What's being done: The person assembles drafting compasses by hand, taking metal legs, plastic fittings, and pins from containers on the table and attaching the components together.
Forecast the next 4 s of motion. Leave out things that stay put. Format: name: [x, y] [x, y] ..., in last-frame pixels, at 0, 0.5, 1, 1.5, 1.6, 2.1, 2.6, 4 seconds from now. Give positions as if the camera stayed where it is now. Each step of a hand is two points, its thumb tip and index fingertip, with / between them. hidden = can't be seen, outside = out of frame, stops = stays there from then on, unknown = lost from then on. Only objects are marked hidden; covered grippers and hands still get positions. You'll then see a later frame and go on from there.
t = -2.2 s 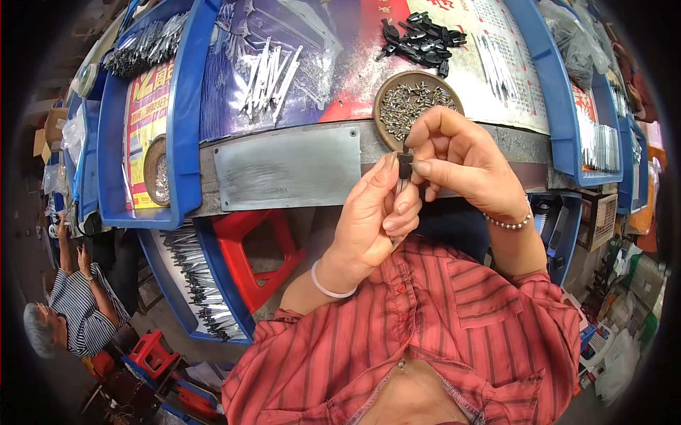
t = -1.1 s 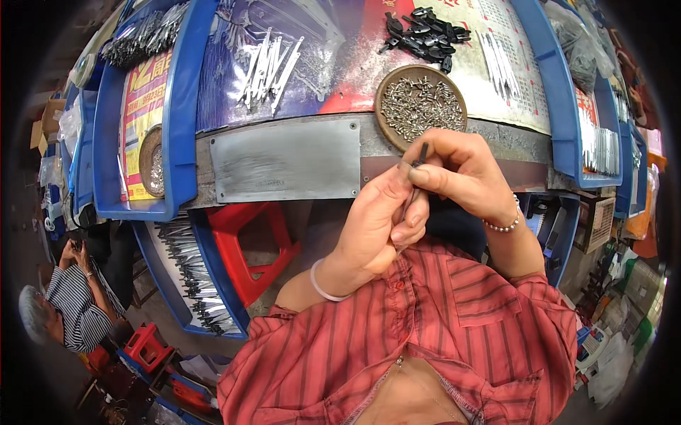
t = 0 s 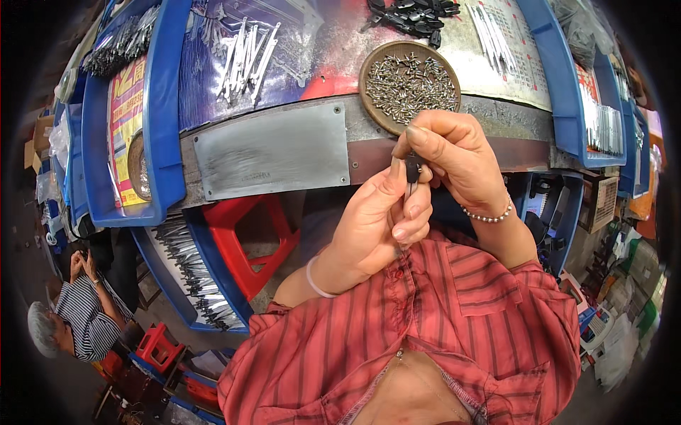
left hand: [389, 160]/[425, 177] [394, 160]/[425, 178] [385, 158]/[418, 175] [389, 173]/[426, 175] [392, 174]/[425, 176] [391, 176]/[424, 178] [391, 170]/[425, 183] [386, 169]/[421, 183]
right hand: [414, 131]/[405, 155] [413, 130]/[407, 155] [407, 140]/[403, 158] [409, 192]/[403, 176] [412, 192]/[404, 176] [406, 186]/[402, 179] [416, 169]/[402, 164] [427, 83]/[430, 76]

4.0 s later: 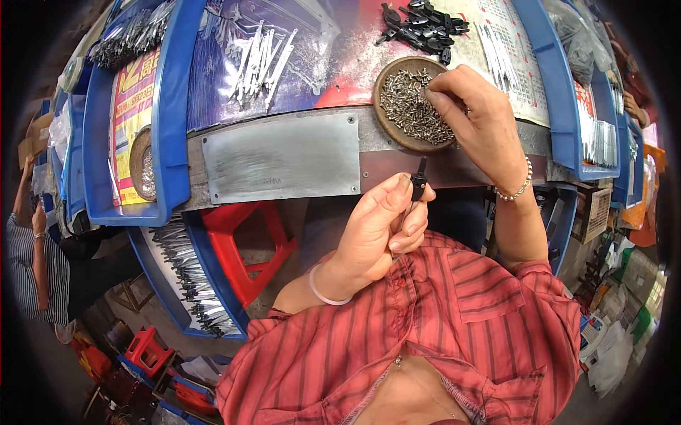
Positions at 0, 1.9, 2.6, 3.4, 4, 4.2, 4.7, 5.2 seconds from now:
metal compass with black plastic head: [415, 199] [421, 181] [423, 177] [438, 202] [413, 211] [413, 211] [404, 196] [396, 206]
small metal pin: [427, 91] [426, 166] hidden hidden hidden hidden hidden hidden
left hand: [397, 180]/[430, 193] [396, 165]/[425, 177] [403, 171]/[428, 174] [426, 201]/[449, 193] [397, 185]/[425, 202] [398, 185]/[428, 199] [388, 169]/[426, 178] [420, 186]/[434, 198]
right hand: [438, 99]/[441, 91] [436, 174]/[434, 167] [429, 174]/[430, 160] [441, 202]/[436, 193] [423, 175]/[413, 177] [422, 181]/[416, 173] [442, 156]/[435, 136] [424, 174]/[414, 167]

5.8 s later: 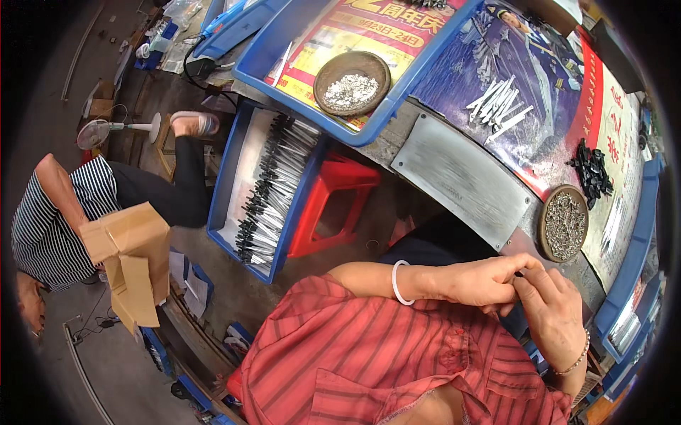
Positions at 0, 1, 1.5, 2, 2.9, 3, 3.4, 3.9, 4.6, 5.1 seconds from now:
metal compass with black plastic head: [517, 278] [560, 57] [511, 7] [527, 11] hidden hidden hidden hidden hidden hidden
silver metal compass leg: hidden hidden hidden hidden hidden hidden [478, 72] [496, 104] [506, 278] [505, 291]
left hand: [511, 294]/[539, 275] [506, 204]/[515, 183] [500, 215]/[511, 194] [505, 208]/[516, 191] [482, 104]/[484, 91] [478, 94]/[480, 78] [469, 83]/[473, 68] [499, 105]/[505, 89] [503, 279]/[515, 269] [498, 306]/[506, 299]
right hand: [526, 302]/[522, 278] [558, 64]/[557, 58] [524, 23]/[525, 21] [551, 69]/[551, 64] [564, 280]/[567, 277] [562, 279]/[565, 277] [558, 274]/[562, 274] [559, 270]/[562, 270] [619, 242]/[623, 234] [620, 220]/[622, 205]

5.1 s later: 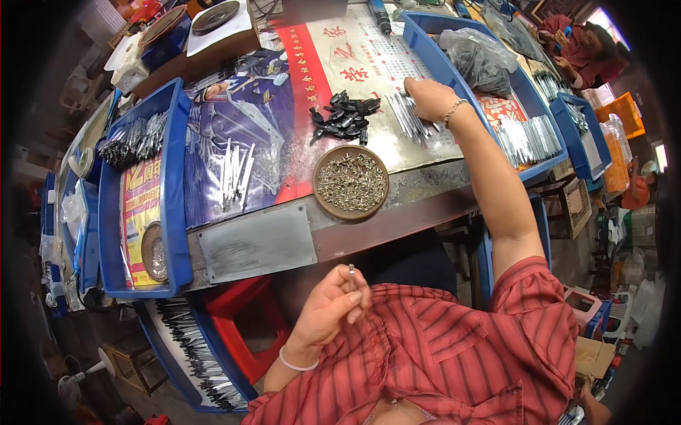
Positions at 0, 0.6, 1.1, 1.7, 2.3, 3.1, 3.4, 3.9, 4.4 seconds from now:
silver metal compass leg: [352, 279] [364, 262] [346, 247] [352, 269] [349, 271] [337, 262] [336, 263] [335, 272] [356, 273]
silver metal compass leg with screw tip: [424, 115] [408, 159] [365, 247] [372, 273] [365, 273] [364, 283] [366, 283] [363, 284] [375, 281]
left hand: [359, 293]/[362, 281] [378, 261]/[395, 251] [360, 245]/[377, 246] [373, 273]/[383, 267] [368, 272]/[376, 270] [362, 266]/[367, 263] [356, 266]/[362, 265] [357, 273]/[364, 267] [371, 271]/[381, 265]
right hand: [424, 101]/[415, 91] [423, 160]/[415, 143] [388, 258]/[387, 240] [370, 250]/[370, 251] [360, 254]/[365, 253] [352, 252]/[358, 256] [352, 254]/[358, 258] [354, 260]/[360, 265] [364, 255]/[368, 257]

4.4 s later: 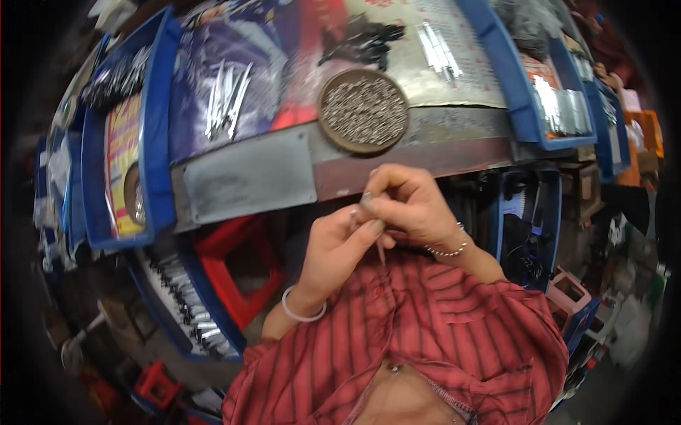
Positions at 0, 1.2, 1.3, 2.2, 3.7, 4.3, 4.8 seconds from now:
silver metal compass leg: [354, 221] [346, 208] [355, 205] [369, 208] [369, 239] [368, 213] [370, 215]
silver metal compass leg with screw tip: [377, 234] [377, 230] [390, 223] [375, 222] [374, 240] [373, 214] [375, 216]
left hand: [373, 221]/[385, 214] [360, 212]/[375, 212] [357, 211]/[371, 205] [363, 216]/[367, 213] [375, 213]/[377, 216] [368, 188]/[375, 192] [373, 188]/[380, 192]
right hand: [366, 201]/[371, 203] [390, 256]/[376, 247] [391, 247]/[384, 236] [373, 207]/[375, 200] [367, 188]/[373, 195] [357, 159]/[364, 169] [357, 157]/[364, 168]

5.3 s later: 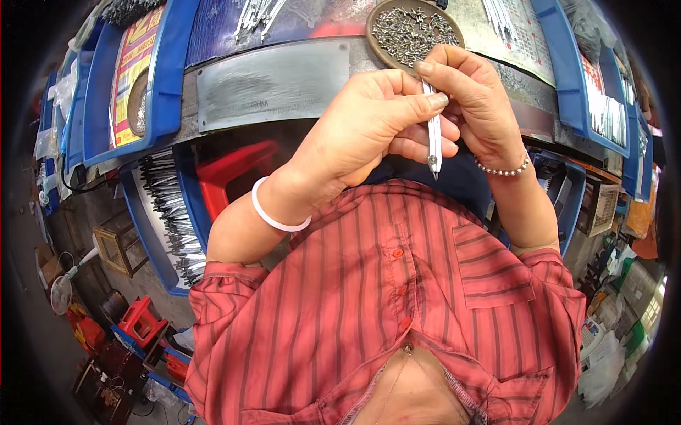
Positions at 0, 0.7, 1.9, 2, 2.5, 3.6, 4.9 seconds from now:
silver metal compass leg: [431, 130] [435, 125] [417, 141] [414, 129] [402, 140] [408, 146] [418, 143]
silver metal compass leg with screw tip: [436, 131] [440, 126] [422, 144] [420, 131] [407, 143] [409, 154] [422, 145]
black plastic compass head: hidden hidden hidden hidden hidden outside [432, 112]
left hand: [442, 95]/[443, 108] [437, 91]/[443, 100] [399, 84]/[438, 109] [398, 93]/[430, 118] [392, 123]/[414, 146] [415, 137]/[412, 156] [405, 123]/[426, 143]
right hand: [429, 65]/[430, 78] [423, 67]/[426, 79] [433, 88]/[436, 102] [428, 95]/[432, 109] outside [409, 9]/outside [440, 81]/[425, 86]

